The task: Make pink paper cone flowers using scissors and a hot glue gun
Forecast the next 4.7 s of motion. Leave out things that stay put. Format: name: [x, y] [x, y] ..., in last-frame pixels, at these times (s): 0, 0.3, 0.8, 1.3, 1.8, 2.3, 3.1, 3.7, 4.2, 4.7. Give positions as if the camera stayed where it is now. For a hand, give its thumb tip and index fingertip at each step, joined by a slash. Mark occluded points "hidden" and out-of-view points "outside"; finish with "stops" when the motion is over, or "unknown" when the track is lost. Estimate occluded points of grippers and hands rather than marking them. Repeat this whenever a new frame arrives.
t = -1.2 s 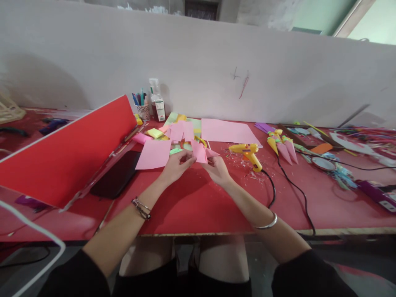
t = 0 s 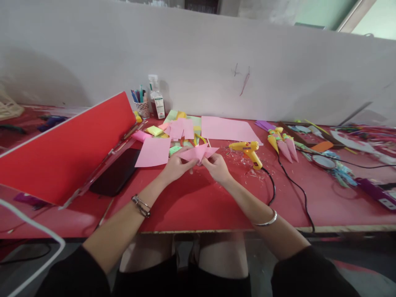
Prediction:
small folded pink paper: [200, 153] [199, 154] [200, 152] [197, 152] [198, 149] [193, 152] [192, 152] [192, 156] stops
left hand: [199, 159]/[196, 160] [198, 160]/[199, 156] [200, 159]/[201, 154] [198, 156]/[198, 157] [195, 153]/[197, 154] [200, 159]/[198, 167] [201, 155]/[195, 165] [197, 154]/[197, 170] [198, 155]/[192, 176] [199, 156]/[192, 173]
right hand: [199, 157]/[200, 161] [198, 157]/[197, 157] [198, 157]/[197, 154] [197, 158]/[198, 151] [201, 154]/[200, 152] [198, 156]/[198, 157] [197, 156]/[198, 168] [198, 156]/[201, 168] stops

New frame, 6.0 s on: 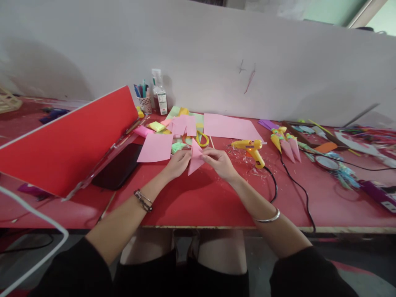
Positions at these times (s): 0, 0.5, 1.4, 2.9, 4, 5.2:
small folded pink paper: [196, 157] [199, 160] [197, 155] [195, 152] [194, 154] [195, 149]
left hand: [192, 152]/[191, 162] [199, 156]/[190, 165] [195, 149]/[189, 162] [200, 157]/[194, 169] [200, 151]/[193, 162] [200, 152]/[193, 168]
right hand: [200, 156]/[200, 160] [201, 152]/[204, 153] [204, 152]/[200, 154] [200, 154]/[200, 156] [197, 158]/[199, 166] [199, 154]/[201, 168]

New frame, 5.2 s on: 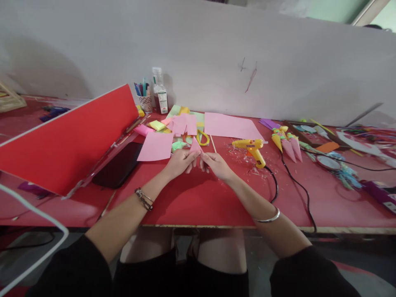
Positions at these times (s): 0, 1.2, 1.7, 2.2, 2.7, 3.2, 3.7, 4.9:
small folded pink paper: [196, 148] [197, 143] [198, 143] [204, 139] [197, 150] [201, 150] [205, 152] [203, 153]
pink paper sheet: [157, 146] [157, 146] [157, 146] [157, 146] [157, 146] [162, 147] [160, 145] [214, 198]
left hand: [201, 151]/[193, 167] [194, 146]/[194, 157] [195, 148]/[198, 159] [199, 152]/[200, 162] [200, 157]/[197, 167] [166, 159]/[161, 140] [151, 156]/[157, 146] [201, 210]/[202, 178]
right hand: [199, 153]/[201, 167] [203, 148]/[201, 161] [203, 147]/[203, 155] [206, 147]/[206, 153] [204, 156]/[206, 153] [206, 156]/[208, 154] [206, 156]/[204, 155] [231, 207]/[227, 209]

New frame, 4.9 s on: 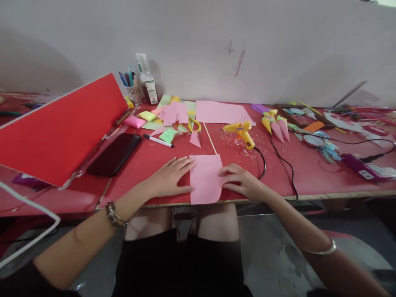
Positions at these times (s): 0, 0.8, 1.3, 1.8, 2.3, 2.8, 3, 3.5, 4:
pink paper sheet: [206, 178] [198, 176] stops
left hand: [195, 190]/[195, 163] [197, 184]/[193, 158] [197, 185]/[193, 157] [197, 187]/[193, 157] [197, 188]/[193, 157] [194, 190]/[188, 170] [194, 192]/[186, 173] [193, 194]/[188, 175] [192, 196]/[198, 182]
right hand: [222, 185]/[219, 187] [194, 168]/[197, 171] [194, 166]/[196, 169] [193, 164]/[193, 166] [194, 164]/[194, 166] [194, 164]/[200, 168] stops

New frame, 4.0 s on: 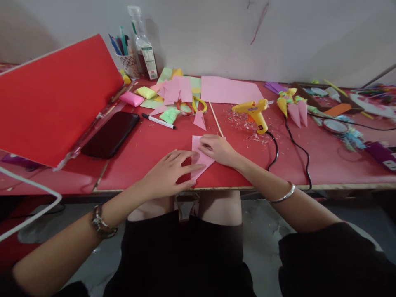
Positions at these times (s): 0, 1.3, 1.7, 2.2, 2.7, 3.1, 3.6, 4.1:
left hand: [195, 182]/[202, 167] [183, 200]/[196, 183] [198, 174]/[200, 163] [193, 180]/[197, 152] [192, 184]/[198, 153] [192, 184]/[197, 153] [190, 184]/[197, 153] [194, 187]/[202, 152]
right hand: [198, 147]/[207, 151] [198, 146]/[206, 151] [199, 146]/[205, 151] [198, 147]/[205, 152] [206, 170]/[197, 161] [208, 191]/[199, 177] [230, 161]/[220, 157] [221, 162]/[214, 148]

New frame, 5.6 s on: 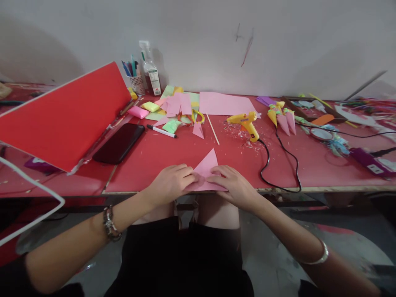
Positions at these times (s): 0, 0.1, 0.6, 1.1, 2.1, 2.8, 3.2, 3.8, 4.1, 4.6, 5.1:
pink paper sheet: [205, 175] [206, 174] [205, 169] [205, 169] [200, 168] [206, 169] [206, 168] [200, 169] [213, 171] [213, 172] [215, 174]
left hand: [197, 184]/[197, 181] [199, 184]/[198, 181] [196, 175]/[181, 181] [189, 171]/[186, 171] [178, 193]/[185, 179] [176, 192]/[185, 180] [176, 191]/[185, 180] [190, 171]/[197, 163] [198, 170]/[199, 167] [202, 170]/[203, 157] [202, 169]/[203, 160]
right hand: [213, 188]/[206, 182] [211, 185]/[205, 183] [207, 173]/[216, 177] [207, 173]/[213, 177] [207, 178]/[195, 171] [231, 187]/[216, 180] [225, 181]/[218, 171] [214, 166]/[207, 171] [219, 154]/[210, 163] [215, 156]/[210, 155] [215, 157]/[210, 158]

